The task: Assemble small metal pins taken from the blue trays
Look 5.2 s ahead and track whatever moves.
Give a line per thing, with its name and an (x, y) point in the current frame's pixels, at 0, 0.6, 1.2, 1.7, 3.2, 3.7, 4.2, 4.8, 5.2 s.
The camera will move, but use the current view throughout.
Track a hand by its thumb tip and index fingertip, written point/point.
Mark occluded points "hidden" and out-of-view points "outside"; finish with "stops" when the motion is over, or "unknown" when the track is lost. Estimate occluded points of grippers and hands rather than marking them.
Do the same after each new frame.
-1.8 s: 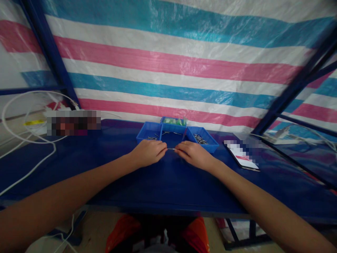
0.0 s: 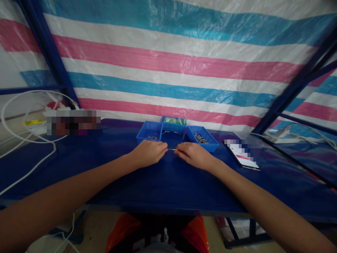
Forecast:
small metal pin: (172, 150) (172, 148) (172, 148) (172, 148) (178, 138) hidden hidden hidden hidden
small metal pin: (176, 133) (176, 133) (176, 133) (176, 133) (176, 133) (176, 133) (173, 138) (169, 143) (171, 153)
left hand: (166, 150)/(162, 152) (166, 150)/(163, 151) (167, 150)/(162, 151) (167, 150)/(163, 151) (167, 148)/(165, 147) (166, 157)/(164, 157) (166, 159)/(163, 159) (166, 159)/(163, 158) (167, 158)/(165, 156)
right hand: (176, 152)/(176, 154) (176, 151)/(175, 151) (176, 151)/(176, 152) (176, 152)/(174, 151) (185, 140)/(182, 140) (201, 130)/(199, 130) (175, 138)/(174, 138) (174, 148)/(169, 146) (173, 153)/(171, 153)

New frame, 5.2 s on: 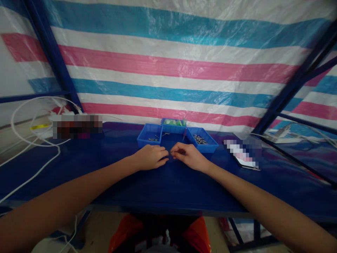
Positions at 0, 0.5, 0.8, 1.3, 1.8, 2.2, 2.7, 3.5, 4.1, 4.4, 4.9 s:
left hand: (168, 160)/(166, 157) (168, 160)/(166, 160) (168, 155)/(165, 156) (168, 152)/(166, 153) (167, 152)/(163, 153) (167, 154)/(164, 155) (169, 152)/(165, 152) (167, 154)/(165, 155) (169, 152)/(165, 153) (172, 159)/(171, 158) (167, 152)/(164, 153)
right hand: (174, 154)/(172, 154) (172, 156)/(171, 158) (175, 155)/(175, 158) (175, 156)/(175, 158) (176, 153)/(175, 154) (175, 154)/(172, 153) (177, 154)/(175, 155) (175, 154)/(176, 155) (179, 154)/(177, 156) (177, 159)/(176, 160) (178, 152)/(178, 153)

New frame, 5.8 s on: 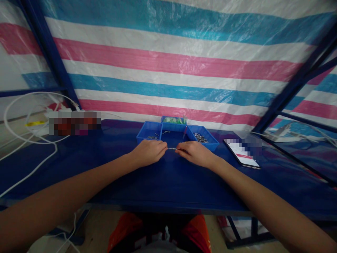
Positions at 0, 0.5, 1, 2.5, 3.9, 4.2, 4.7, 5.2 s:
small metal pin: (164, 133) (164, 133) (164, 133) hidden (171, 152) stops
left hand: (166, 149)/(162, 151) (167, 150)/(163, 152) (166, 148)/(162, 150) (164, 155)/(160, 156) (169, 156)/(169, 155) (168, 156)/(167, 157) (168, 155)/(166, 156) (168, 153)/(166, 154)
right hand: (176, 152)/(178, 154) (176, 151)/(177, 152) (177, 153)/(176, 151) (164, 137)/(162, 137) (176, 155)/(170, 154) (176, 155)/(171, 155) (177, 156)/(173, 156) (176, 154)/(174, 154)

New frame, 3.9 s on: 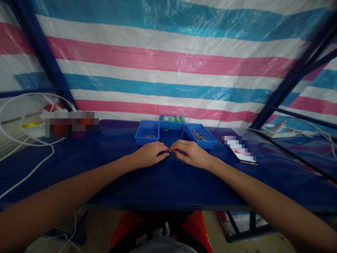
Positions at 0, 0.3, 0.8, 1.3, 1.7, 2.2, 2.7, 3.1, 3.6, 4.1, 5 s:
right hand: (174, 153)/(169, 153) (175, 154)/(170, 153) (176, 154)/(172, 155) (175, 153)/(173, 153) (173, 158)/(173, 156) (174, 157)/(173, 157) (173, 156)/(175, 157) (173, 155)/(177, 155) (174, 155)/(174, 153) (174, 156)/(175, 155) (174, 153)/(174, 152)

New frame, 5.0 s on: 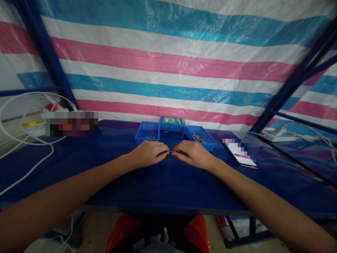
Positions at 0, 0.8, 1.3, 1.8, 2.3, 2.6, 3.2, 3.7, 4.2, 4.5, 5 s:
right hand: (174, 155)/(174, 153) (174, 156)/(173, 154) (175, 155)/(173, 154) (174, 155)/(174, 154) (174, 159)/(175, 158) (174, 159)/(175, 159) (174, 161)/(174, 161) (173, 156)/(174, 156) (173, 161)/(173, 160) stops

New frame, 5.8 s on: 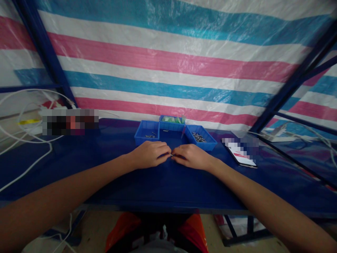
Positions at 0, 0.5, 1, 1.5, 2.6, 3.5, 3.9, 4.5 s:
left hand: (169, 156)/(168, 155) (169, 157)/(169, 156) (165, 150)/(164, 151) (167, 153)/(166, 154) (153, 135)/(149, 136) (166, 153)/(164, 153) (162, 182)/(172, 173) (172, 170)/(173, 169)
right hand: (173, 159)/(172, 158) (173, 159)/(173, 159) (175, 152)/(174, 151) (174, 156)/(169, 152) (175, 154)/(172, 150) (176, 154)/(173, 150) (175, 154)/(173, 150) (164, 131)/(164, 130)

